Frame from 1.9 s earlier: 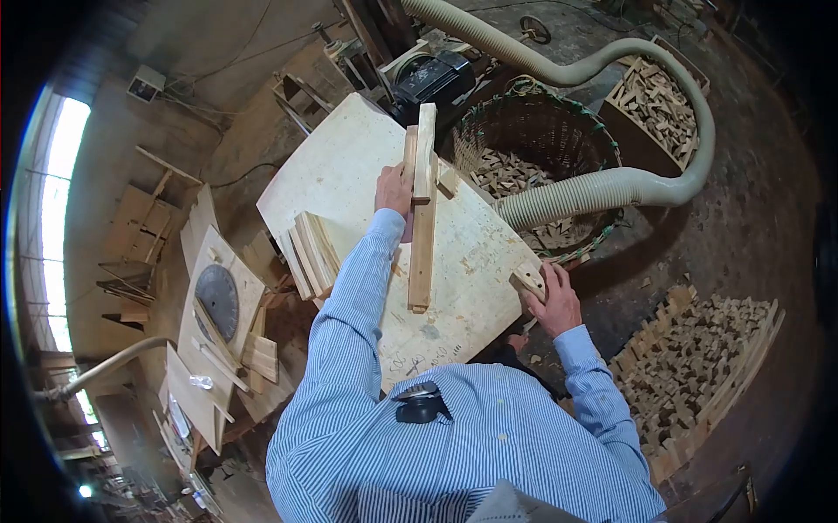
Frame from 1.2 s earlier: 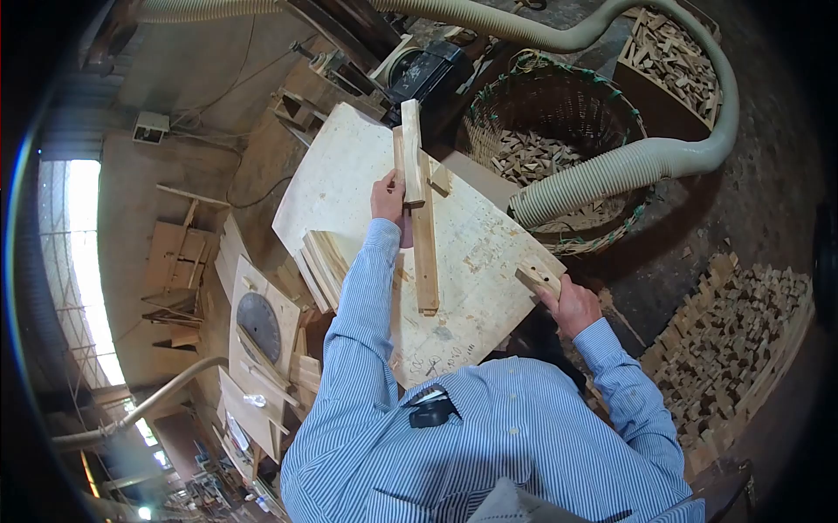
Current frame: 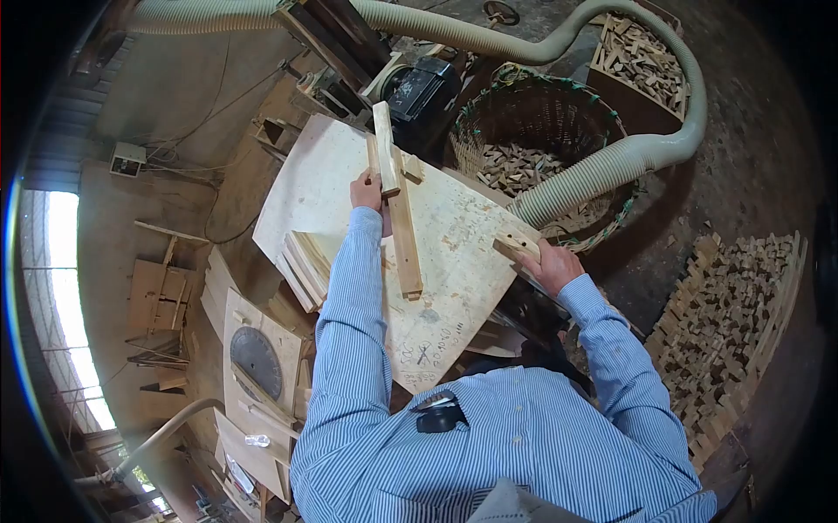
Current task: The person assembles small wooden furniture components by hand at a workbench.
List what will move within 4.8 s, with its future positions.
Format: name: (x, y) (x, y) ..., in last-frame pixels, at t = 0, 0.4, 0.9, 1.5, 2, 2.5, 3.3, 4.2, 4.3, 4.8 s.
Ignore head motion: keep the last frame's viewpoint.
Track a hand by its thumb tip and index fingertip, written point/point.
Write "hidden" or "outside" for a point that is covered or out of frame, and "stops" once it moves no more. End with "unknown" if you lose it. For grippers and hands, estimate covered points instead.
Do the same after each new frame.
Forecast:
left hand: (380, 174)/(373, 167) (375, 183)/(361, 170) (381, 183)/(378, 186) (380, 169)/(377, 172) (376, 165)/(372, 169) (373, 163)/(368, 167) (374, 175)/(365, 167) (375, 157)/(376, 163) stops

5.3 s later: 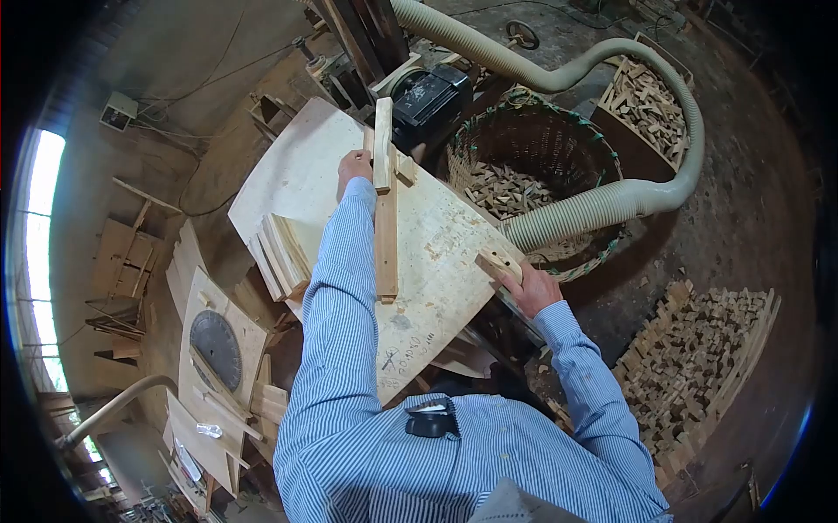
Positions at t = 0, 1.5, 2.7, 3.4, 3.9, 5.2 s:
sliding plywood saw table with fence and handle: (373, 231) (377, 206) (331, 179) (343, 207) (374, 225) (374, 225)
brownish wooden strip: (368, 145) (378, 132) (345, 117) (352, 128) (365, 131) (413, 150)
left hand: (368, 149)/(364, 153) (373, 148)/(374, 154) (350, 125)/(349, 130) (366, 138)/(362, 142) (370, 137)/(365, 137) (416, 174)/(392, 176)
right hand: (502, 274)/(520, 270) (510, 276)/(530, 278) (466, 233)/(488, 233) (495, 260)/(514, 260) (519, 273)/(533, 255) (426, 163)/(432, 157)

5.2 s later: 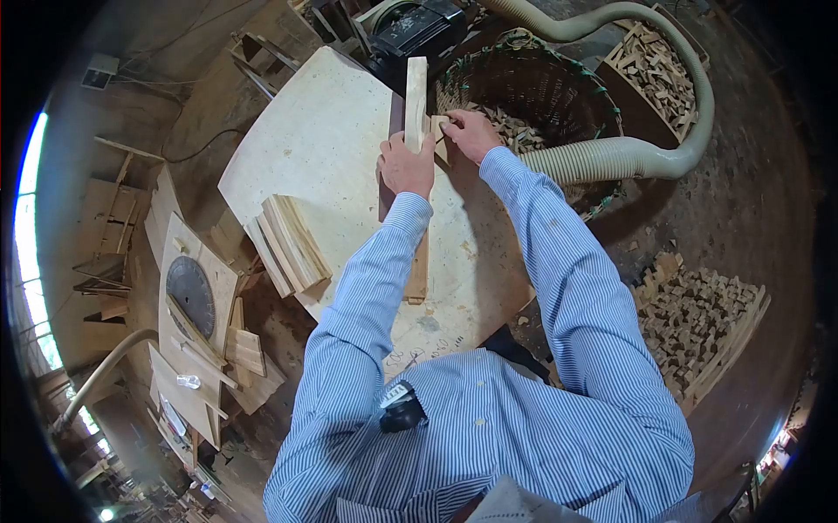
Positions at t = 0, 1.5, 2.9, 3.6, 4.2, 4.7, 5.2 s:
sliding plywood saw table with fence and handle: (393, 216) (360, 172) (336, 157) (380, 196) (363, 214) (364, 204) (368, 193)
brownish wooden strip: (440, 126) (370, 76) (370, 76) (437, 99) hidden hidden hidden
pale wooden strip: hidden hidden hidden hidden (278, 206) (317, 158) (363, 112)
left hand: (431, 138)/(400, 135) (393, 102)/(366, 103) (371, 86)/(346, 80) (431, 141)/(419, 107) (315, 194)/(280, 188) (329, 181)/(313, 174) (369, 128)/(355, 116)
right hand: (441, 124)/(447, 116) (529, 263)/(547, 264) (507, 232)/(528, 238) (540, 274)/(557, 281) stops

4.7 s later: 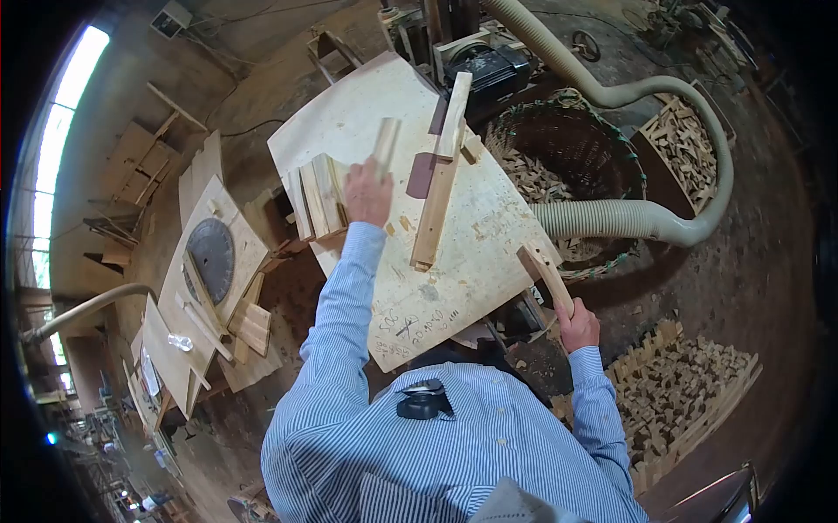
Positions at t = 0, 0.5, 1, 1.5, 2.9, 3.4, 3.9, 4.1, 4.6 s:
pale wooden strip: (384, 152) (428, 125) (441, 120) (439, 119) (435, 118) (437, 126) (442, 115) (440, 114) (435, 118)
left hand: (388, 174)/(375, 165) (430, 141)/(420, 128) (440, 134)/(431, 128) (438, 133)/(430, 125) (434, 134)/(422, 120) (428, 146)/(419, 144) (435, 136)/(431, 136) (434, 133)/(430, 134) (431, 129)/(426, 130)

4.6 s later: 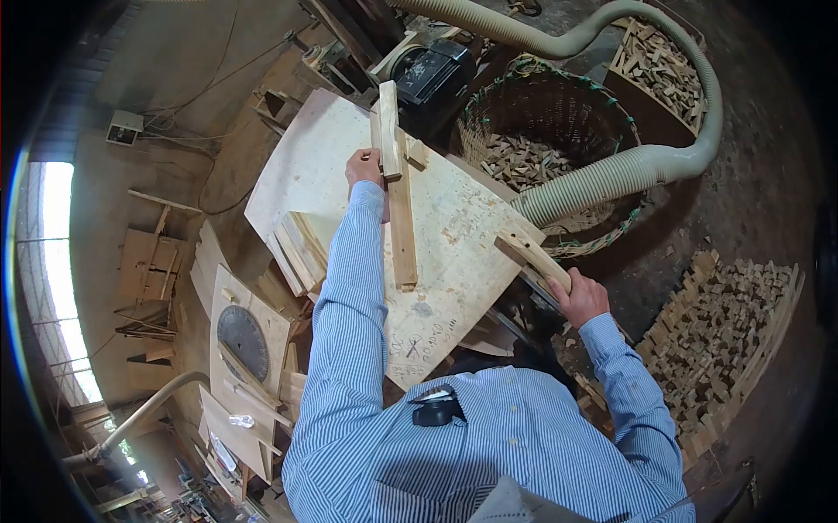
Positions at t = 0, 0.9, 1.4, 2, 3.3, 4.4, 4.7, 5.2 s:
left hand: (376, 150)/(373, 153) (370, 157)/(362, 153) (380, 164)/(377, 167) (381, 143)/(381, 146) (378, 142)/(373, 143) (380, 142)/(380, 147) (379, 141)/(382, 144) (378, 134)/(379, 137)

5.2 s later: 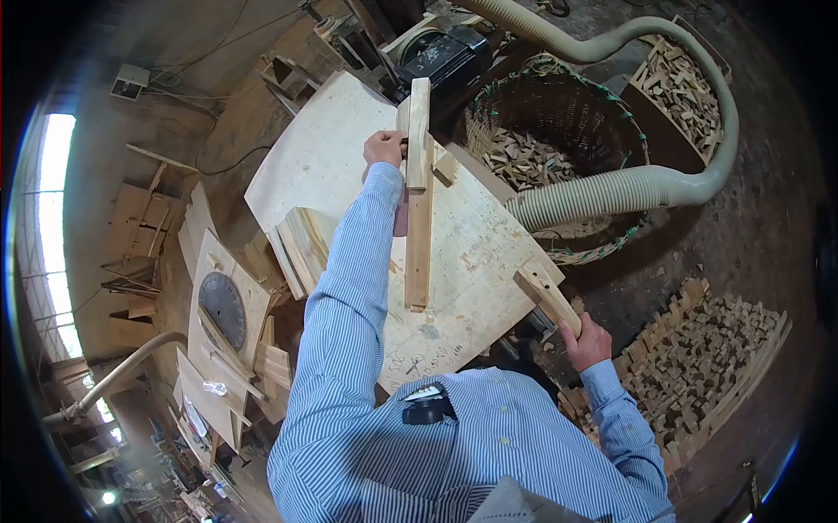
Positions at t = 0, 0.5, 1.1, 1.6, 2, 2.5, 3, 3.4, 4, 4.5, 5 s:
pale wooden strip: (403, 123) (398, 128) (397, 127) (397, 124) (404, 130) (405, 117) (404, 113) (401, 110) (398, 118) (403, 117) (399, 151)
left hand: (399, 133)/(399, 136) (394, 127)/(395, 130) (398, 131)/(395, 132) (395, 137)/(390, 124) (401, 136)/(398, 140) (402, 120)/(402, 122) (399, 118)/(399, 122) (397, 115)/(397, 117) (396, 115)/(395, 118) (406, 110)/(393, 122) (409, 148)/(409, 142)

